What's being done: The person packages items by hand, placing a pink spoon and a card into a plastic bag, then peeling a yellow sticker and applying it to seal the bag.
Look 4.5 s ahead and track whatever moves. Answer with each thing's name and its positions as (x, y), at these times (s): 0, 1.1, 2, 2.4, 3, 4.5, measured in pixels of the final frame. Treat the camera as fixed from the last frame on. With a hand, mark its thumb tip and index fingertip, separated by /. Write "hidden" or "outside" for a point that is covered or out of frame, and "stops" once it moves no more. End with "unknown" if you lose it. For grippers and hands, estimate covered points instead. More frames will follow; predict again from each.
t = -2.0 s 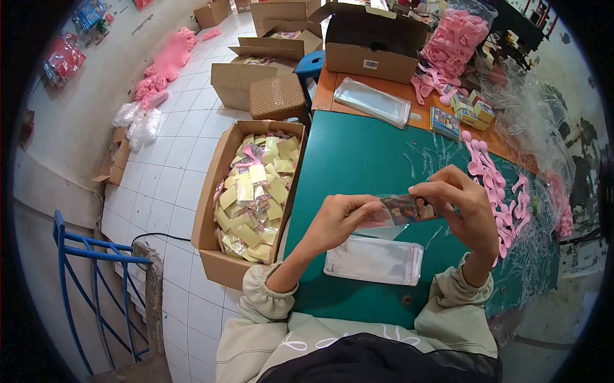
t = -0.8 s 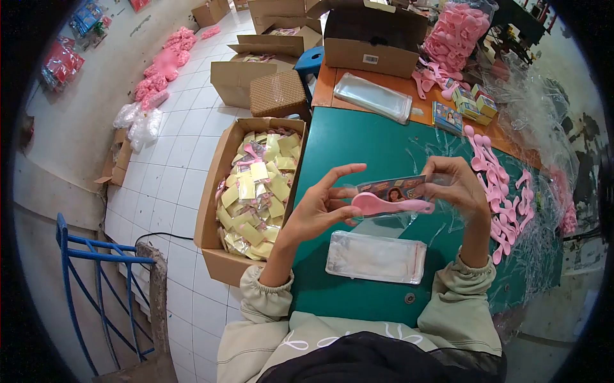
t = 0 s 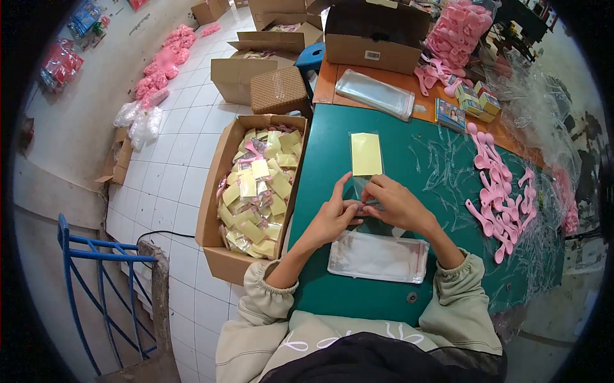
clear plastic bag: (366, 168) (362, 185) stops
picture card with yellow back: (366, 154) (360, 171) (359, 173) (358, 177) (364, 173) (363, 180)
left hand: (356, 204)/(349, 174) (352, 201)/(357, 186) (344, 212)/(328, 179) (350, 213)/(336, 172) (357, 209)/(364, 208) (353, 214)/(354, 198)
right hand: (368, 212)/(369, 201) (388, 221)/(389, 211) (356, 235)/(358, 225) (364, 246)/(368, 238) (416, 216)/(421, 179) (380, 207)/(383, 193)

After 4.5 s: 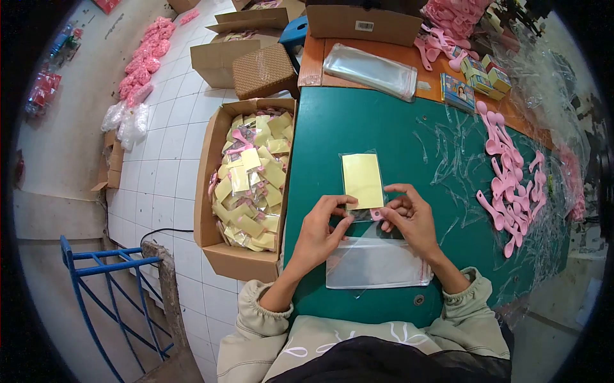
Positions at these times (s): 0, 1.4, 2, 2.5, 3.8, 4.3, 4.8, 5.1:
clear plastic bag: (363, 187) (249, 176) (249, 176) (249, 176) hidden hidden hidden hidden
picture card with yellow back: (363, 181) (249, 175) (249, 175) (249, 175) hidden hidden hidden hidden
clear plastic bag: hidden (395, 221) (388, 220) (393, 215) (373, 242) (383, 239) (395, 248) (396, 238)
pink plastic spoon: hidden (429, 205) (420, 209) (429, 200) (360, 259) (370, 254) (384, 267) (392, 250)
picture card with yellow back: hidden hidden hidden (476, 104) (460, 92) (439, 235) (408, 260) (412, 243)
left hand: (352, 220)/(352, 201) (386, 217)/(384, 208) (390, 220)/(389, 212) (390, 217)/(391, 206) (371, 220)/(392, 216) (386, 226)/(398, 226) (402, 248)/(405, 205) (372, 252)/(375, 202)
right hand: (383, 210)/(386, 192) (441, 186)/(453, 173) (433, 187)/(443, 180) (454, 182)/(467, 176) (478, 93)/(483, 89) (469, 222)/(467, 209) (411, 259)/(414, 244) (424, 233)/(432, 225)

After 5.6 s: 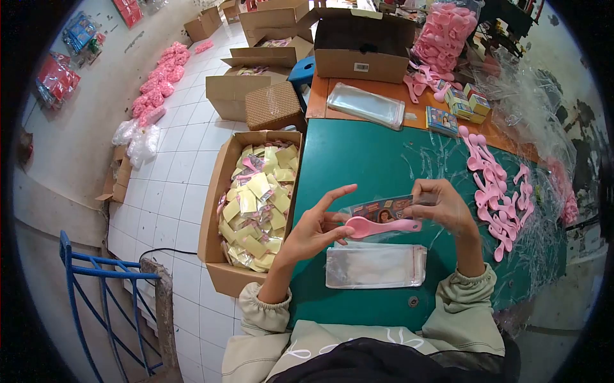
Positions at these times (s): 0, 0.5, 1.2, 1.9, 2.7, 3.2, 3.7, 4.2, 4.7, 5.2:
clear plastic bag: (386, 216) (359, 190) (358, 192) (357, 203) (361, 195) (354, 191) (353, 190) (347, 195) hidden hidden
pink plastic spoon: (382, 227) hidden hidden (368, 218) (374, 208) (368, 209) (367, 210) (359, 217) hidden hidden
picture card with yellow back: (384, 209) (356, 179) (355, 181) (355, 192) (361, 184) (354, 184) (352, 185) (347, 188) hidden hidden
left hand: (353, 231)/(349, 188) (354, 219)/(345, 195) (349, 216)/(347, 199) (350, 225)/(357, 210) (346, 218)/(348, 205) (349, 218)/(345, 216) (345, 212)/(337, 203) (338, 216)/(335, 195) (284, 200)/(275, 184) (372, 222)/(373, 198)
right hand: (407, 212)/(416, 210) (381, 227)/(377, 208) (363, 238)/(366, 231) (428, 202)/(429, 195) (379, 217)/(380, 207) (375, 207)/(375, 210) (374, 204)/(379, 201) (394, 195)/(391, 187) (491, 179)/(497, 178) (484, 179)/(488, 175)

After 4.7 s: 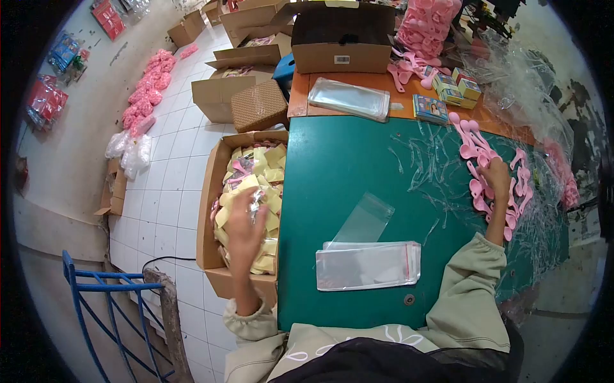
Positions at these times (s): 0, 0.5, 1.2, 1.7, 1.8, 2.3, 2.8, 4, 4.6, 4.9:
clear plastic bag: (363, 222) (365, 222) (368, 216) (362, 220) (364, 220) (357, 221) (346, 220) (346, 219) (362, 237) (365, 221)
pink plastic spoon: hidden hidden (476, 143) (401, 179) (395, 180) (372, 209) (341, 232) (330, 235) (355, 230) (367, 228)
picture card with yellow back: hidden hidden hidden hidden hidden (423, 107) (423, 107) (395, 190) (367, 231) (357, 218)
left hand: (266, 206)/(257, 190) (360, 221)/(360, 197) (363, 209)/(357, 199) (362, 212)/(358, 195) (363, 209)/(359, 194) (355, 195)/(365, 195) (352, 192)/(371, 200) (344, 199)/(360, 203) (366, 229)/(369, 195) (343, 229)/(345, 193)
right hand: (486, 167)/(492, 165) (478, 167)/(483, 163) (484, 148)/(482, 139) (416, 158)/(417, 147) (413, 159)/(415, 148) (386, 185)/(391, 173) (381, 232)/(361, 203) (427, 176)/(427, 167) (377, 230)/(383, 217) (382, 216)/(398, 208)

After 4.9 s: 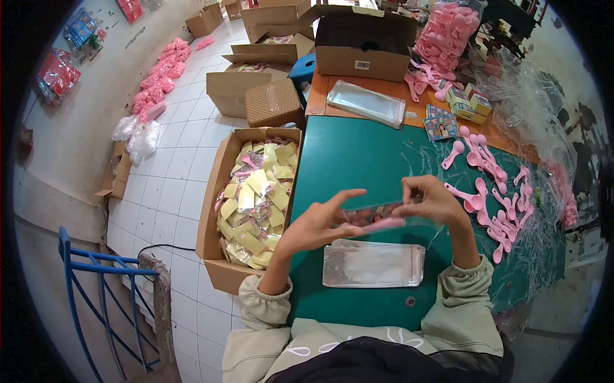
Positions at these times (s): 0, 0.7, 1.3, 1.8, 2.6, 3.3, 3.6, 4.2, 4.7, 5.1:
clear plastic bag: (379, 217) (383, 197) (380, 198) (368, 179) (368, 176) (367, 176) (367, 178) (366, 189) (367, 189) (367, 184)
pink plastic spoon: (379, 225) (367, 207) (369, 209) (379, 186) (379, 187) hidden hidden (373, 203) (377, 199) (380, 202)
picture card with yellow back: (372, 214) (372, 192) (368, 193) (362, 163) (366, 163) (363, 164) (365, 168) (365, 175) stops
left hand: (356, 224)/(360, 191) (347, 208)/(341, 179) (349, 210)/(349, 188) (350, 205)/(342, 188) (352, 207)/(345, 189) (351, 200)/(348, 190) (355, 200)/(349, 188) (354, 211)/(359, 196) (352, 206)/(359, 202) (356, 212)/(354, 209)
right hand: (395, 215)/(409, 208) (398, 194)/(393, 194) (392, 194)/(394, 189) (380, 199)/(374, 181) (366, 225)/(368, 216) (369, 225)/(369, 216) (366, 224)/(365, 218) (474, 164)/(475, 155) (380, 213)/(383, 202) (383, 210)/(387, 206)

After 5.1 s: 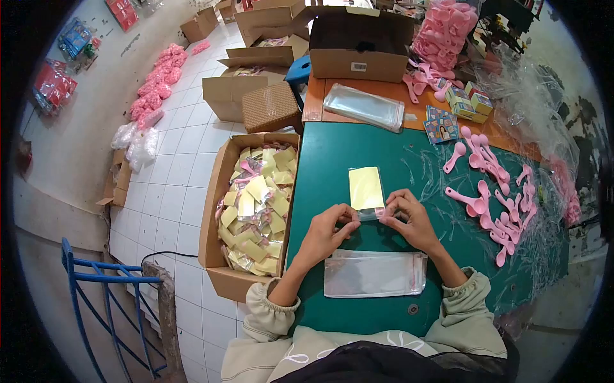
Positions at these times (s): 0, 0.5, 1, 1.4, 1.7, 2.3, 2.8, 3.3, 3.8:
clear plastic bag: (366, 193) (366, 194) (362, 195) (244, 188) hidden hidden hidden hidden hidden
picture card with yellow back: (366, 188) (365, 189) (361, 191) (244, 186) hidden hidden hidden hidden hidden
clear plastic bag: hidden hidden (374, 275) (374, 275) (374, 275) (376, 268) (376, 242) (374, 227) (374, 226)
pink plastic spoon: (455, 157) (455, 157) (455, 157) (452, 158) (480, 148) (447, 183) (413, 238) (410, 190) (385, 216)
left hand: (356, 222)/(354, 219) (358, 219)/(351, 216) (356, 219)/(354, 201) (231, 215)/(220, 199) (291, 221)/(284, 211) (392, 252)/(389, 244) (381, 228)/(372, 224) (373, 213)/(364, 186) (375, 212)/(382, 215)
right hand: (384, 219)/(387, 215) (385, 210)/(388, 208) (384, 213)/(380, 200) (461, 167)/(452, 159) (482, 146)/(479, 139) (465, 167)/(465, 157) (421, 218)/(424, 213) (434, 167)/(439, 159) (403, 194)/(407, 187)

